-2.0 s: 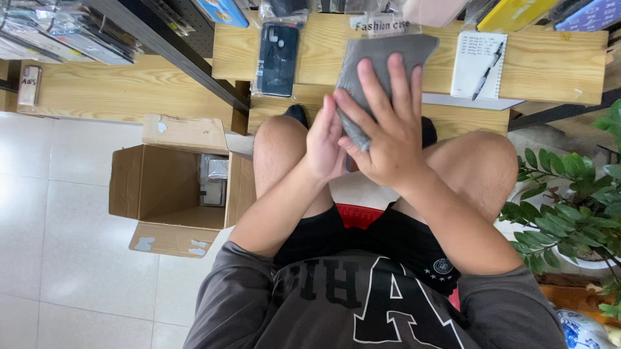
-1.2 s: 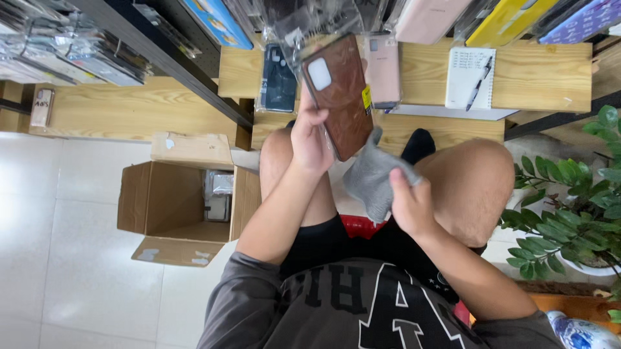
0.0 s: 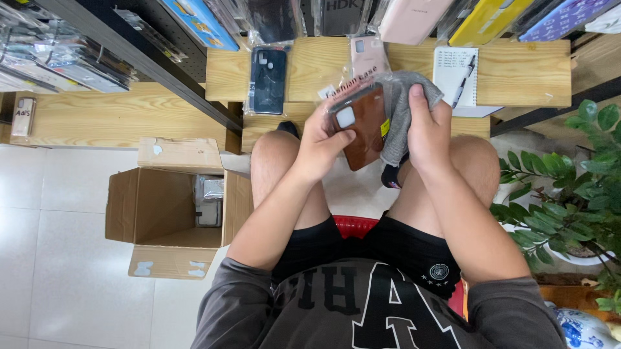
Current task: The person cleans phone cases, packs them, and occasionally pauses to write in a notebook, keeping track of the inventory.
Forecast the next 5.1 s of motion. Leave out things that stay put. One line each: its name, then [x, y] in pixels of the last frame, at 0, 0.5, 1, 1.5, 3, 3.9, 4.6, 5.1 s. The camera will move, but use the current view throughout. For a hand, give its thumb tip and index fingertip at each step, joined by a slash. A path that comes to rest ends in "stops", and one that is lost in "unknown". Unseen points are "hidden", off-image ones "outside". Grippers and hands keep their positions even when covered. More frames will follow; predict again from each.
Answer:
gray cleaning cloth: [402, 111] [373, 124] [348, 134] [327, 183] [447, 99] [436, 107] [429, 110] [427, 112]
brown phone case in plastic sleeve: [362, 124] [338, 122] [314, 105] [260, 121] [385, 63] [382, 70] stops
dark teal phone case in zip bag: [267, 80] [267, 80] [267, 80] [267, 80] [267, 80] [279, 76] [268, 69] [237, 109]
left hand: [357, 134]/[350, 86] [350, 105]/[360, 87] [325, 109]/[374, 93] [264, 88]/[321, 71] [357, 70]/[360, 72] [278, 81]/[254, 68] [281, 101]/[245, 64] [239, 149]/[209, 128]
right hand: [423, 83]/[409, 101] [394, 127]/[370, 93] [325, 180]/[316, 154] [329, 186]/[322, 175] [489, 85]/[484, 78] [476, 90]/[469, 80] [463, 93]/[459, 82] [458, 85]/[450, 93]

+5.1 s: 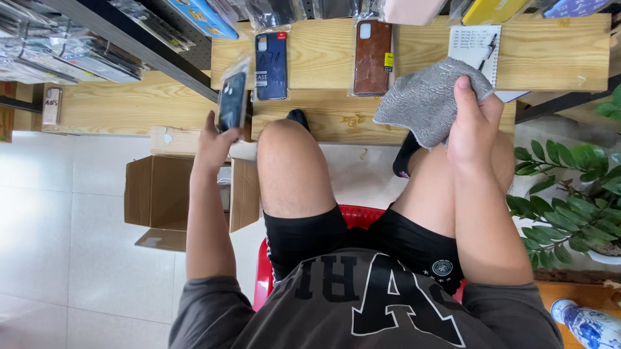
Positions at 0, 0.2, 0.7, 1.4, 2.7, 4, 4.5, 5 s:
gray cleaning cloth: [427, 100] [418, 101] [420, 101] [412, 106] [416, 140] [404, 119] [403, 119] [411, 109]
dark teal phone case in zip bag: [232, 99] [203, 110] [327, 62] [346, 90] [375, 119] [336, 106] [342, 105] [340, 98]
left hand: [241, 138]/[212, 117] [204, 156]/[223, 132] [344, 96]/[333, 69] [346, 127]/[343, 100] [365, 152]/[371, 124] [317, 109]/[329, 107] [323, 111]/[336, 105] [327, 105]/[338, 104]
right hand: [461, 70]/[453, 78] [449, 74]/[441, 84] [452, 76]/[443, 86] [433, 80]/[428, 101] [405, 120]/[417, 119] [416, 117]/[415, 98] [408, 96]/[402, 100] [411, 103]/[422, 96]

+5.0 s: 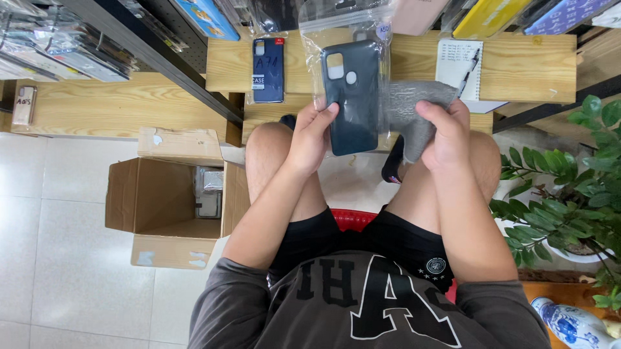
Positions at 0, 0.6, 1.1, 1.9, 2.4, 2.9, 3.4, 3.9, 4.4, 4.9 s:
gray cleaning cloth: [414, 111] [413, 103] [431, 81] [348, 172] [334, 190] [368, 187] [347, 136] [340, 184] [389, 177] [355, 152]
dark teal phone case in zip bag: [351, 97] [353, 98] [369, 109] [350, 142] [324, 154] [320, 153] [329, 131] [316, 156] [328, 156] [333, 188]
left hand: [336, 104]/[347, 104] [342, 107]/[350, 90] [355, 118]/[366, 98] [320, 199]/[371, 193] [288, 162]/[339, 163] [303, 162]/[292, 114] [299, 180]/[334, 143] [300, 159]/[304, 129] [328, 165]/[313, 132] [358, 215]/[366, 213]
right hand: [415, 106]/[425, 99] [433, 93]/[439, 87] [422, 97]/[431, 93] [332, 213]/[343, 156] [304, 244]/[310, 201] [368, 201]/[368, 167] [309, 189]/[304, 156] [316, 222]/[309, 205] [395, 181]/[411, 160] [352, 193]/[330, 162]

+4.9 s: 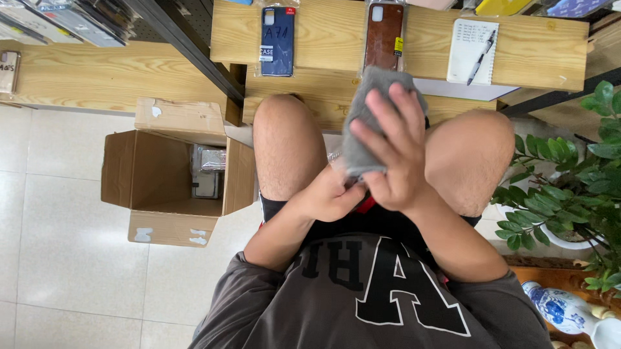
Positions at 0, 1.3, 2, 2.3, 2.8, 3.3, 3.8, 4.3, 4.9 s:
gray cleaning cloth: [378, 116] [414, 107] [387, 139] [435, 126] [364, 112] [360, 166] [378, 174] [407, 103] [380, 167]
dark teal phone case in zip bag: [344, 160] [376, 171] [360, 149] [356, 140] [344, 107] [354, 124] [328, 124] [365, 147] [342, 133]
left hand: [369, 189]/[379, 186] [377, 177]/[379, 122] [340, 138]/[367, 114] [328, 119]/[373, 110] [333, 139]/[354, 113] [332, 139]/[359, 122] [308, 119]/[338, 100] [351, 154]/[358, 99] [327, 130]/[311, 78]
right hand: [371, 160]/[351, 126] [430, 125]/[417, 114] [402, 147]/[384, 139] [464, 133]/[453, 102] [332, 160]/[325, 123] [341, 209]/[327, 180] [382, 180]/[372, 162] [413, 125]/[420, 86] [391, 172]/[387, 175]

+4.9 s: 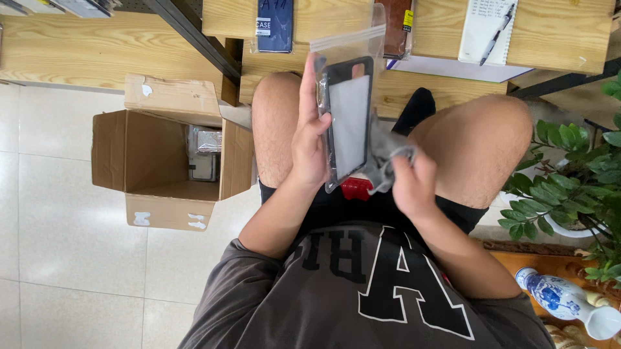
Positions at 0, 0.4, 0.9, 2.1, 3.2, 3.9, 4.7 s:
gray cleaning cloth: [385, 155] [387, 75] [363, 137] [375, 110] [402, 90] [390, 100] [372, 151]
dark teal phone case in zip bag: [346, 121] [357, 147] [358, 100] hidden [371, 164] [366, 149] [344, 114]
left hand: [331, 118]/[314, 59] [339, 136]/[349, 90] [323, 120]/[343, 72] [367, 157]/[370, 112] [367, 162]/[367, 110] [346, 112]/[355, 82] [321, 104]/[322, 79]
right hand: [396, 161]/[393, 164] [376, 125]/[365, 82] [337, 189]/[325, 157] [356, 181]/[340, 123] [397, 118]/[389, 78] [386, 154]/[383, 101] [362, 202]/[347, 168]

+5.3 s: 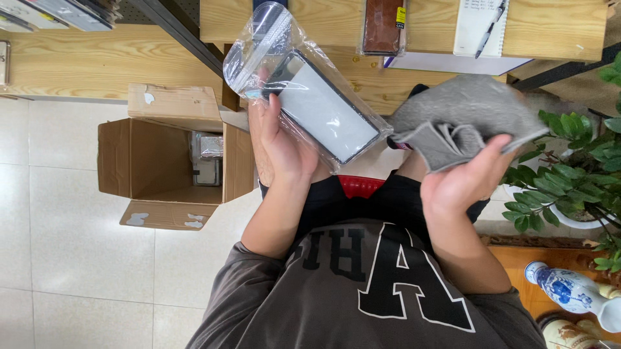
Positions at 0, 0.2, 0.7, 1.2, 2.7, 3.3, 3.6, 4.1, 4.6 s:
gray cleaning cloth: [461, 121] [460, 116] [404, 125] [408, 147] [391, 114] [401, 167] [406, 145] [385, 162] [380, 162]
dark teal phone case in zip bag: [322, 109] [317, 104] [340, 109] [348, 110] [352, 172] [342, 76] [369, 45] [378, 14] [378, 14]
left hand: [270, 95]/[265, 73] [262, 105]/[265, 85] [347, 118]/[338, 105] [354, 118]/[345, 109] [325, 137]/[359, 112] [336, 80]/[333, 60] [358, 47]/[337, 21] [370, 8]/outside [368, 17]/outside
right hand: [509, 137]/[521, 119] [494, 135]/[517, 109] [400, 137]/[394, 150] [417, 152]/[403, 155] [357, 163]/[348, 126] [425, 161]/[418, 158] [435, 141]/[430, 132] [409, 155]/[400, 153] [406, 154]/[402, 161]

